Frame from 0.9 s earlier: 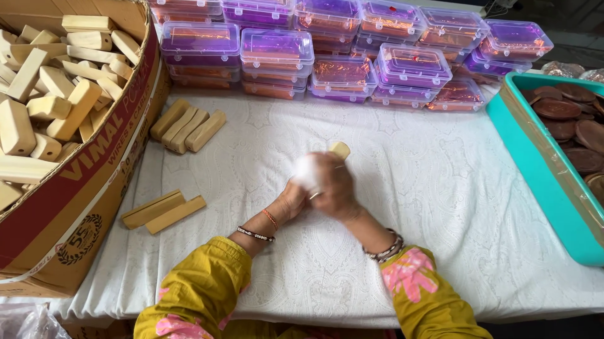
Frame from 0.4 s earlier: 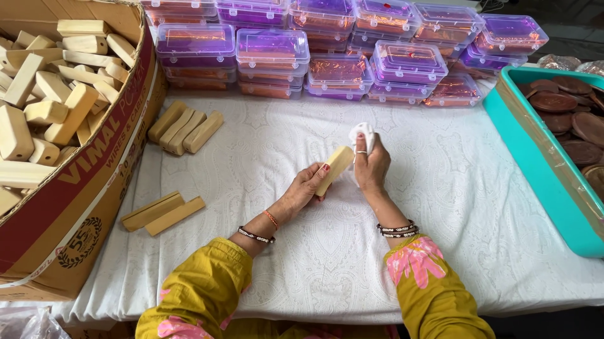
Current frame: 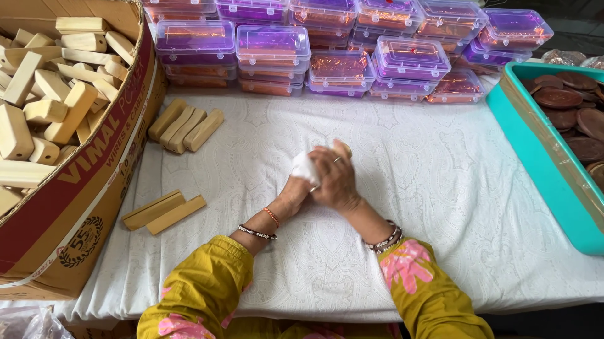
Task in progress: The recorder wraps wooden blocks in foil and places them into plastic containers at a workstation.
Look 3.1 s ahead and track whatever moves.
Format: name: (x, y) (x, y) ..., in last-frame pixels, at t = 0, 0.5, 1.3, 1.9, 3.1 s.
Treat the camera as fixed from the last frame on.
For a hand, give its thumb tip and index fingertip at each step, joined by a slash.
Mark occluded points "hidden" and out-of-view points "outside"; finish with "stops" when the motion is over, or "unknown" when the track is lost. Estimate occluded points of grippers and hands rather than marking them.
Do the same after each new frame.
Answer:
pale wooden block: (337, 155) (324, 165) (320, 163) (328, 171) (318, 186)
white cloth wad: (304, 167) (350, 149) (341, 156) (366, 135) (316, 162)
right hand: (300, 179)/(309, 158) (343, 153)/(354, 135) (331, 168)/(343, 141) (361, 136)/(360, 131) (312, 169)/(318, 153)

